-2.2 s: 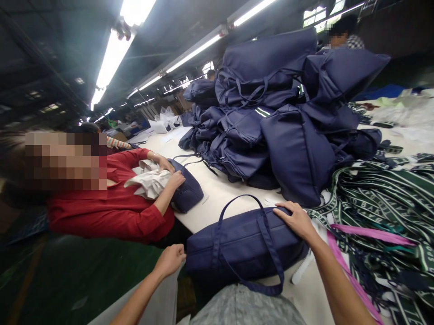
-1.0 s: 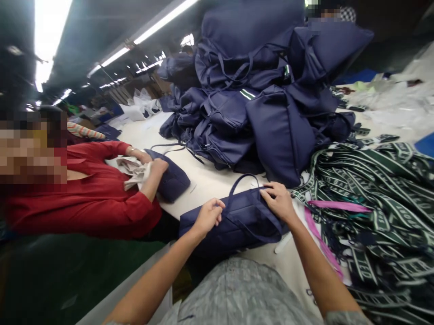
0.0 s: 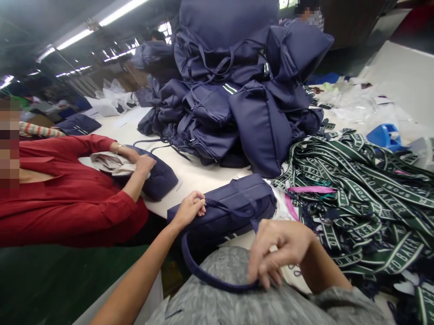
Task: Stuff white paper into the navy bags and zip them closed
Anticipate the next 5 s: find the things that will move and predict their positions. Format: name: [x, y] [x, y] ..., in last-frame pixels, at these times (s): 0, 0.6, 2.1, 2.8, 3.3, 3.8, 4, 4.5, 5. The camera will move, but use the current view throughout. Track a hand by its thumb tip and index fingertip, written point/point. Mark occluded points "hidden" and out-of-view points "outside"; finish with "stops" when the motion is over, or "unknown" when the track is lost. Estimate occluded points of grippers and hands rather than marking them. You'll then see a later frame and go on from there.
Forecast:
navy duffel bag: [222, 213] [240, 216] [235, 211] [236, 211] [227, 212] [226, 217] [224, 211] [236, 208] [235, 208]
crumpled white stuffing paper: hidden hidden hidden [240, 195] [238, 195] [234, 206] [234, 205] [242, 206] [240, 202]
left hand: [207, 200]/[205, 200] [238, 192]/[236, 190] [225, 205]/[225, 190] [234, 173]/[231, 173] [233, 175]/[232, 174] [228, 183]/[230, 185] [227, 189]/[231, 191] [228, 192]/[228, 194] [227, 188]/[228, 188]
right hand: [267, 272]/[248, 283] [238, 203]/[233, 196] [285, 175]/[277, 174] [271, 188]/[266, 189] [257, 186]/[258, 183] [255, 177]/[253, 175] [254, 175]/[253, 175] [259, 186]/[263, 187] [253, 181]/[256, 183]

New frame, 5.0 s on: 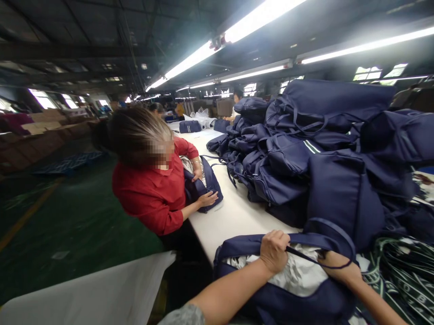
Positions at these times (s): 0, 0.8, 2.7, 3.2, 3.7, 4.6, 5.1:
navy duffel bag: [285, 275] [275, 268] [314, 278] [320, 274] [330, 279] [326, 276] [319, 277]
crumpled white stuffing paper: [295, 273] [291, 257] hidden [316, 258] [325, 261] [316, 276] [316, 254]
left hand: [286, 245]/[288, 246] [281, 225]/[283, 227] unknown
right hand: [318, 256]/[320, 259] [327, 255]/[327, 262] [325, 268]/[325, 277] [327, 272]/[331, 283] [340, 289]/[344, 301] [348, 288]/[346, 295] [335, 281]/[337, 288]

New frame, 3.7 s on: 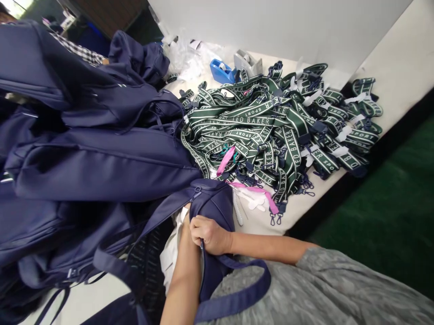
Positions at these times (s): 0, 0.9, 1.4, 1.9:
navy duffel bag: [186, 253] [183, 257] [188, 255] [190, 265]
crumpled white stuffing paper: [170, 255] [185, 262] [170, 247] [179, 277]
left hand: [197, 232]/[196, 230] [198, 208]/[197, 209] [201, 218]/[198, 217] [195, 211]/[200, 206]

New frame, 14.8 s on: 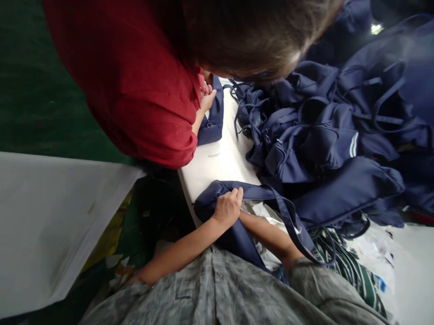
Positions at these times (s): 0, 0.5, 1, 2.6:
navy duffel bag: [251, 224] [254, 238] [256, 244] [265, 255]
crumpled white stuffing paper: hidden [277, 232] [280, 235] [277, 245]
left hand: [236, 198]/[241, 188] [234, 195]/[240, 185] [231, 196]/[238, 185] [234, 221]/[229, 230]

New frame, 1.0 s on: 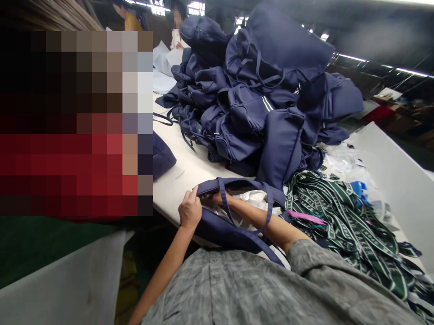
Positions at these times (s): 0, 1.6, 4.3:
navy duffel bag: [236, 219] [235, 222] [221, 203]
crumpled white stuffing paper: [251, 200] [241, 209] [227, 215]
left hand: [194, 197]/[197, 186] [198, 213]/[198, 222] [216, 199]/[214, 191]
right hand: [203, 191]/[207, 193] [206, 198]/[209, 203] [214, 196]/[214, 193]

